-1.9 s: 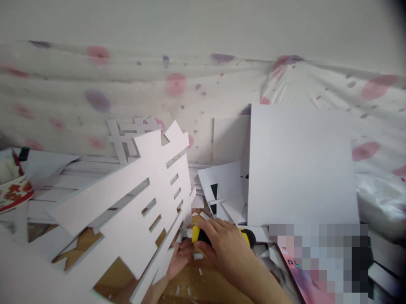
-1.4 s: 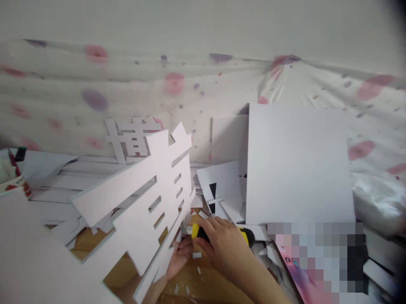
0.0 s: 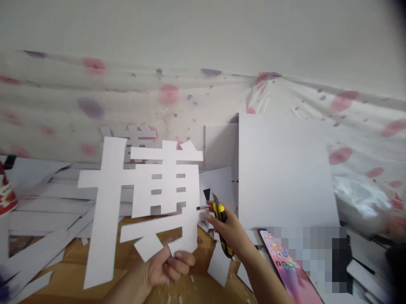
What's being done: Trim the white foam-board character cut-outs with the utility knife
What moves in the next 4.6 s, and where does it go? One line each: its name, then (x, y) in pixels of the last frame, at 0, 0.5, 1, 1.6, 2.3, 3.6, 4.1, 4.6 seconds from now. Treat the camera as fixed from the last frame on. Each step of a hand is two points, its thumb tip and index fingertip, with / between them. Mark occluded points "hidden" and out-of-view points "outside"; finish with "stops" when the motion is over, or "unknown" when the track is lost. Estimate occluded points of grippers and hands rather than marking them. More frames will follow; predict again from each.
white foam-board character cut-out: (142, 194) (166, 180) (165, 185) (154, 191) (164, 196) hidden (123, 265) (121, 275)
yellow and black utility knife: (223, 226) (228, 222) (230, 220) (227, 223) (234, 218) (292, 264) outside outside
left hand: (189, 242)/(188, 246) (153, 205)/(159, 201) (133, 187)/(137, 184) (135, 187)/(135, 194) (135, 188)/(139, 197) unknown
right hand: (207, 214)/(207, 204) (218, 207)/(218, 203) (217, 208)/(217, 204) (212, 212)/(212, 209) (222, 204)/(223, 201) (269, 240)/(269, 231) outside/(306, 278) outside/(273, 277)

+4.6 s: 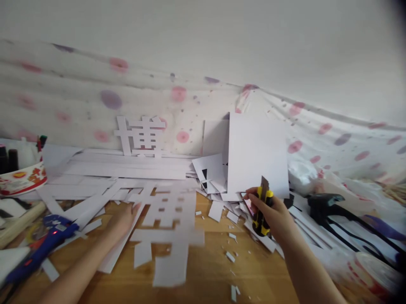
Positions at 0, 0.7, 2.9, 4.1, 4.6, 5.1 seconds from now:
white foam-board character cut-out: (152, 218) (131, 198) (156, 197) (165, 181) (169, 185) (168, 185)
white foam-board character cut-out: (139, 137) (139, 137) (163, 221) (170, 193) stops
yellow and black utility knife: (263, 209) (219, 209) (212, 189) stops
left hand: (141, 203)/(141, 211) (107, 194)/(109, 203) unknown
right hand: (247, 193)/(247, 192) (214, 209)/(213, 205) (194, 200)/(196, 204) (200, 186)/(196, 185) (202, 188)/(200, 181) (201, 193)/(199, 187)

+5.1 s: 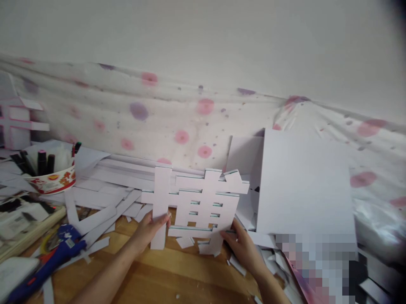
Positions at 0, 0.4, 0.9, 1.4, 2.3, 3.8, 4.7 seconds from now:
white foam-board character cut-out: (184, 211) (179, 211) (179, 208) (184, 211) (182, 214) (182, 218) (170, 215)
white foam-board character cut-out: (187, 226) (181, 223) (181, 223) (185, 230) (183, 234) (184, 238) (173, 234)
left hand: (169, 213)/(167, 224) (165, 211)/(163, 222) (164, 206)/(162, 217) (156, 194)/(162, 195) (154, 195)/(149, 184) (152, 200)/(152, 190) (148, 191)/(149, 188)
right hand: (223, 230)/(220, 219) (220, 229)/(217, 218) (221, 230)/(218, 220) (222, 232)/(218, 223) (221, 233)/(217, 223) (224, 239)/(220, 231) (224, 231)/(224, 227)

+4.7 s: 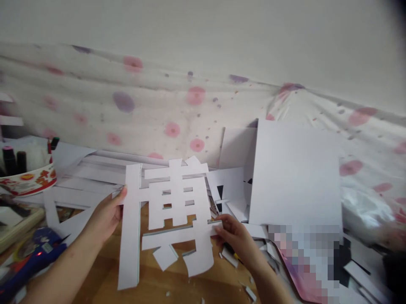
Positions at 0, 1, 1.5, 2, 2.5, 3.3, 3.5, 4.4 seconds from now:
white foam-board character cut-out: (157, 213) (165, 212) (169, 206) (167, 204) (168, 205) (168, 208) (169, 206) (167, 204)
white foam-board character cut-out: (160, 233) (166, 233) (170, 225) (169, 224) (169, 225) (170, 225) (170, 226) (168, 223)
left hand: (132, 189)/(135, 186) (132, 188)/(138, 187) (154, 203)/(154, 211) (154, 200)/(151, 208) (154, 202)/(152, 205) (154, 203)/(150, 209) (152, 203)/(148, 209) (146, 203)/(142, 210)
right hand: (215, 227)/(215, 223) (214, 224)/(216, 220) (217, 220)/(219, 218) (216, 219)/(218, 218) (216, 219)/(218, 219) (217, 219)/(220, 215) (215, 222)/(218, 217) (215, 223)/(219, 219)

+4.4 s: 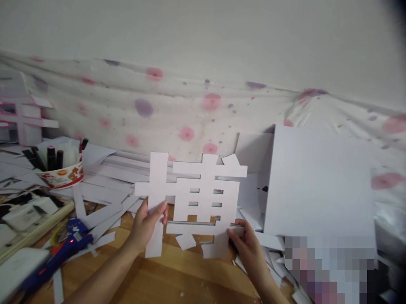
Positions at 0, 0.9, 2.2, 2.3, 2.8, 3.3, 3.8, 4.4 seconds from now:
white foam-board character cut-out: (182, 204) (174, 203) (167, 198) (170, 200) (182, 203) (182, 203) (185, 205) (150, 189)
white foam-board character cut-out: (183, 223) (175, 221) hidden hidden (182, 216) (177, 207) (179, 208) (145, 191)
yellow and black utility knife: hidden (258, 262) hidden hidden hidden hidden hidden (239, 247)
left hand: (165, 202)/(160, 208) (159, 199)/(155, 206) (155, 193)/(150, 198) (159, 194)/(153, 199) (157, 191)/(170, 194) (158, 191)/(169, 197) (160, 199)/(174, 200) (152, 195)/(156, 191)
right hand: (230, 227)/(233, 224) (224, 232)/(224, 227) (227, 228)/(223, 228) (227, 226)/(225, 230) (234, 223)/(231, 225) (231, 225)/(229, 228) (229, 226)/(227, 229) (238, 250)/(238, 241)

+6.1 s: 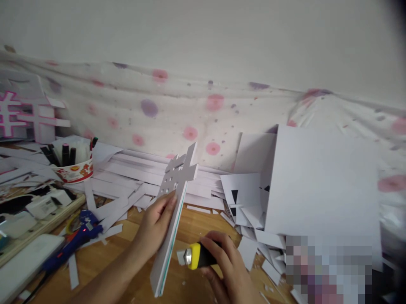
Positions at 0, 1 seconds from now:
white foam-board character cut-out: (171, 194) (183, 194)
white foam-board character cut-out: (181, 201) (191, 206)
left hand: (177, 199)/(184, 201) (184, 207)/(191, 201)

